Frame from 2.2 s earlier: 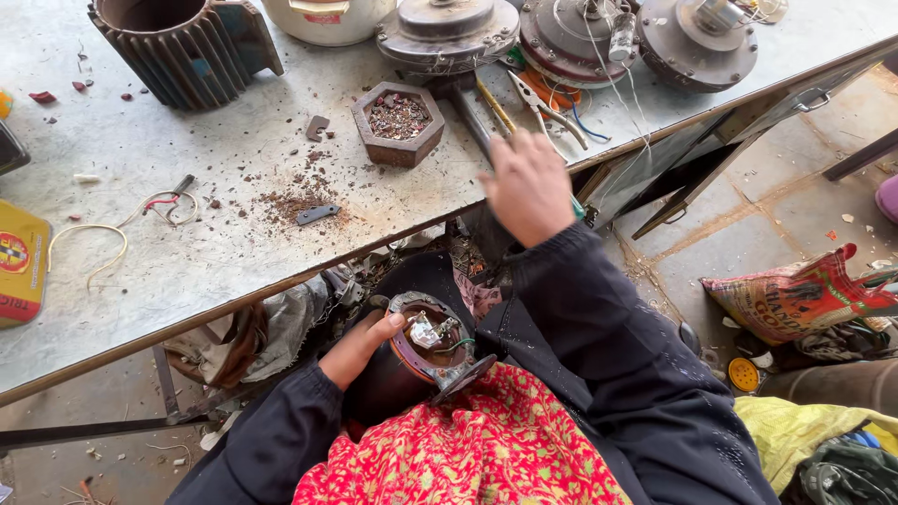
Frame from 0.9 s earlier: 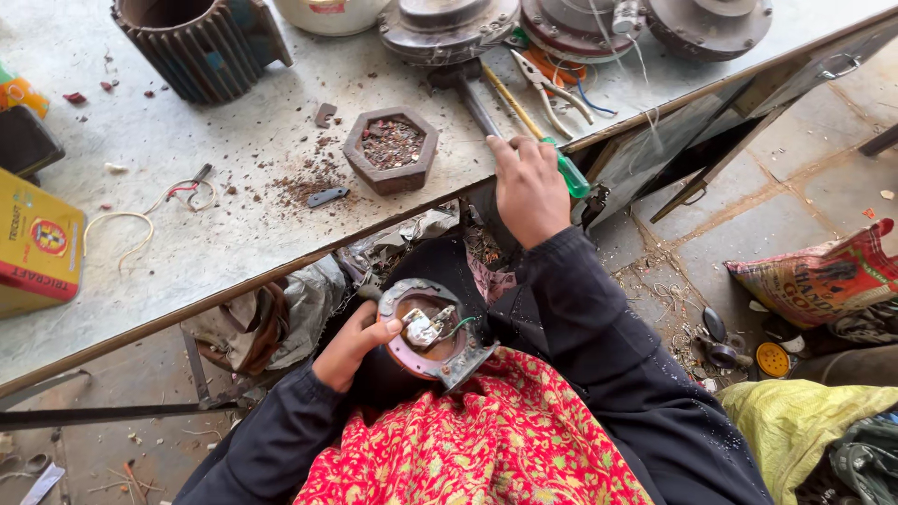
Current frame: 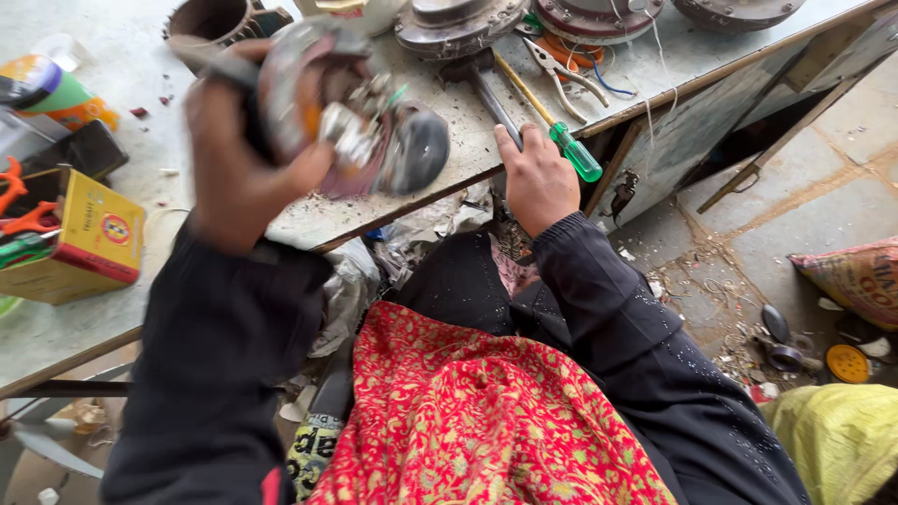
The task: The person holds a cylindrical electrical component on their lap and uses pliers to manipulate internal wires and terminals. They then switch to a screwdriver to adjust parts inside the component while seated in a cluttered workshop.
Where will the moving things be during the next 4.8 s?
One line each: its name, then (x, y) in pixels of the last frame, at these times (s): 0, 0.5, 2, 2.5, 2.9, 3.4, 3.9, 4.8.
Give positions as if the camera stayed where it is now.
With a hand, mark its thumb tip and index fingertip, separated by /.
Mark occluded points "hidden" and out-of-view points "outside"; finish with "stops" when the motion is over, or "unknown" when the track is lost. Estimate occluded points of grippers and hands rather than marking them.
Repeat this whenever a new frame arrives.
cylindrical motor housing with terminals: (334, 115) (321, 66) (323, 90) (322, 97) (323, 88) (305, 106) (310, 129) (328, 177)
metal hammer: (498, 109) (493, 94) (436, 51) (434, 8) (406, 30) (458, 93) (470, 132) (470, 132)
green-handled screwdriver with yellow shaft: (547, 118) (547, 118) (547, 118) (547, 118) (547, 118) (547, 118) (561, 109) (486, 265)
left hand: (328, 151)/(277, 60) (283, 2)/(275, 45) (277, 40)/(291, 39) (279, 48)/(287, 38) (275, 49)/(284, 36) (245, 36)/(274, 44) (249, 41)/(283, 60) (312, 89)/(313, 101)
right hand: (515, 161)/(503, 124) (509, 161)/(497, 116) (508, 164)/(520, 102) (492, 118)/(500, 48) (465, 140)/(473, 79) (514, 145)/(505, 105) (580, 143)/(602, 141) (567, 359)/(546, 316)

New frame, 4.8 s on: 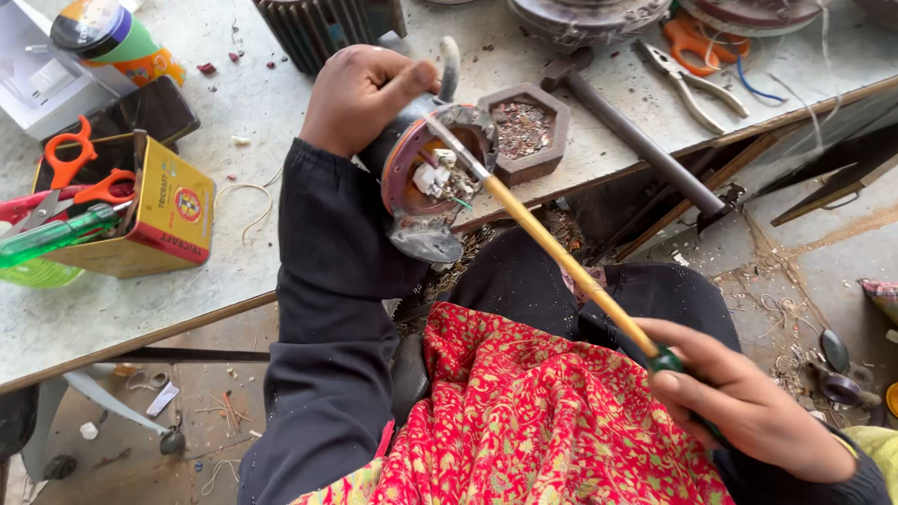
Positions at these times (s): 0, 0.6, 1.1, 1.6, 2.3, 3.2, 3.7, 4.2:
green-handled screwdriver with yellow shaft: (575, 271) (587, 280) (585, 271) (591, 272) (633, 236) (645, 259) (652, 257) (636, 217)
left hand: (432, 77)/(420, 87) (455, 100)/(437, 98) (456, 101)/(440, 96) (434, 87)/(441, 85) (453, 75)/(451, 106) (459, 74)/(444, 102) (465, 76)/(430, 114) (452, 61)/(425, 94)
right hand: (667, 380)/(641, 331) (696, 389)/(644, 360) (699, 368)/(639, 349) (702, 352)/(639, 347) (745, 355)/(730, 288) (762, 388)/(734, 321) (756, 361)/(734, 310) (744, 321)/(733, 247)

